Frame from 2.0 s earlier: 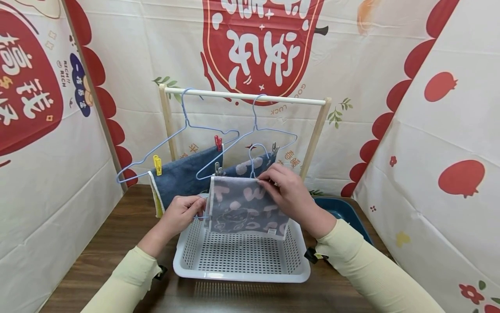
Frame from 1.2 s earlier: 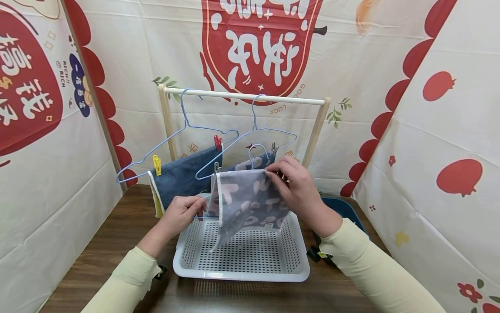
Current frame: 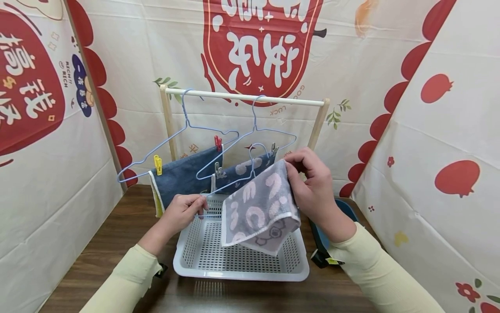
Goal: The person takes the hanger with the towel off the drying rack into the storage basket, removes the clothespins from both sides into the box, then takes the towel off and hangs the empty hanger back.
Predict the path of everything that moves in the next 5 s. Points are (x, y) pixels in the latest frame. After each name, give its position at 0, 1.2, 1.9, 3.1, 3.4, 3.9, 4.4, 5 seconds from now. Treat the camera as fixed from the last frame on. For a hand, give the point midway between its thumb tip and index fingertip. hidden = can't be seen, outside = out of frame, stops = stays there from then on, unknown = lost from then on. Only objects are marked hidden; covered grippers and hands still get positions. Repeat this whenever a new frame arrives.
gray and pink patterned towel: (262, 211) (258, 235) (244, 243) (239, 250) (238, 250) (242, 247) stops
right hand: (291, 164) (269, 195) (258, 221) (247, 248) (247, 246) (267, 228) (296, 220) (297, 217)

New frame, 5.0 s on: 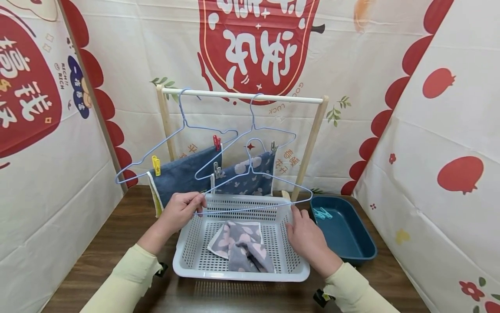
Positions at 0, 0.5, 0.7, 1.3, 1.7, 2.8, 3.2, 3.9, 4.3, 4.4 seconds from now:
light blue wire hanger: (251, 173) (252, 172) (251, 169) (246, 147) (254, 133) (292, 115) (295, 117) (301, 133) stops
left hand: (211, 202) (213, 202) (212, 201) (208, 188) (216, 175) (260, 150) (262, 155) (267, 164) stops

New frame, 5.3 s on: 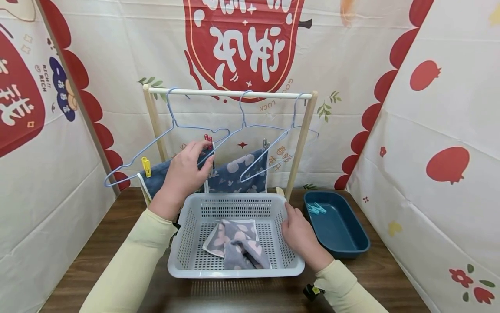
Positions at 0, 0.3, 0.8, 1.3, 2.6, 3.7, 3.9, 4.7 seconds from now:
light blue wire hanger: (244, 127) (244, 127) (244, 126) (244, 126) (211, 111) (218, 137) (220, 143) (229, 163)
blue Mickey-pattern towel: (237, 175) (237, 175) (239, 175) (238, 174) (225, 171) (221, 204) (222, 209) (226, 225)
silver metal clothespin: (265, 144) (265, 144) (268, 147) (269, 147) (259, 135) (264, 172) (266, 179) (270, 202)
silver metal clothespin: hidden hidden (211, 173) (210, 172) (179, 167) (170, 185) (172, 189) (177, 202)
left hand: (220, 151) (216, 162) (214, 164) (213, 162) (184, 155) (178, 172) (180, 178) (186, 192)

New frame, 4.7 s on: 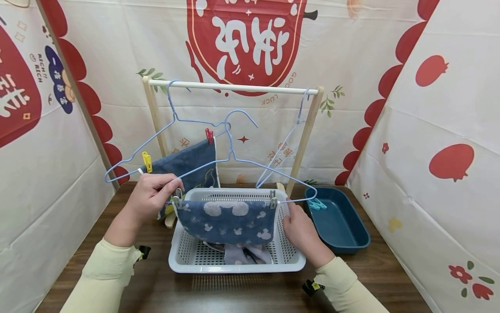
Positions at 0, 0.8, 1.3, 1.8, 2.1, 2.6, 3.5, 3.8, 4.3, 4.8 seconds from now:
light blue wire hanger: (232, 159) (234, 159) (237, 159) (243, 161) (245, 163) (247, 163) (249, 165) stops
silver metal clothespin: (273, 199) (271, 196) (273, 193) (277, 193) (278, 195) (279, 195) (280, 198) (280, 198) (281, 197) (287, 191)
silver metal clothespin: (179, 198) (182, 199) (186, 198) (190, 200) (192, 201) (192, 200) (194, 202) stops
left hand: (188, 188) (192, 188) (195, 188) (199, 189) (201, 190) (203, 190) (205, 192) stops
right hand: (296, 206) (299, 203) (308, 199) (285, 191) (286, 190) (284, 193) (288, 194) (288, 194) (288, 193) (292, 192)

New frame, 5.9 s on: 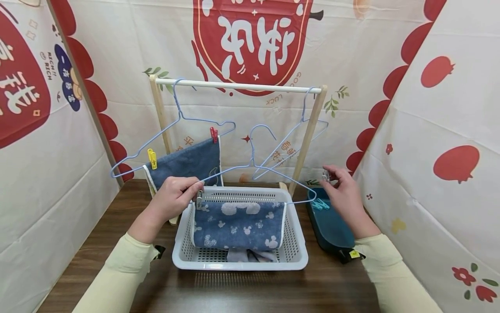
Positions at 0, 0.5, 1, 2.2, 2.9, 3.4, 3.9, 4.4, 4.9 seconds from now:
blue Mickey-pattern towel: (238, 225) (238, 226) (238, 226) (238, 225) (238, 226) (239, 226) (238, 225) (237, 225) (225, 229)
silver metal clothespin: (326, 176) (328, 187) (330, 196) hidden (326, 204) stops
right hand: (330, 174) (332, 188) (339, 195) unknown

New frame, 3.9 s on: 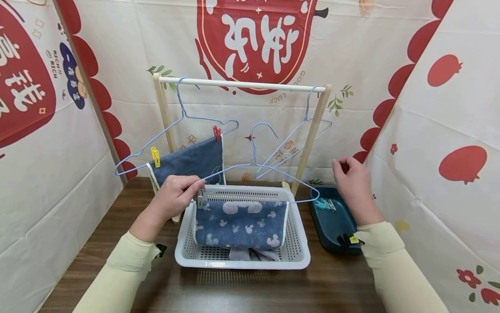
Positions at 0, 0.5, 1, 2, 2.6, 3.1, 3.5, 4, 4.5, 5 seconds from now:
blue Mickey-pattern towel: (241, 224) (239, 224) (227, 228) (225, 230) (224, 231) (224, 229) (227, 228) (239, 223) stops
silver metal clothespin: (201, 199) (201, 199) (201, 199) (202, 194) (205, 193) (210, 188) (222, 188) (260, 174) (314, 156) (335, 164)
right hand: (340, 165) (273, 191) (228, 201) (210, 196) (212, 198) (216, 191) (227, 191) (267, 176) (319, 155) (339, 164)

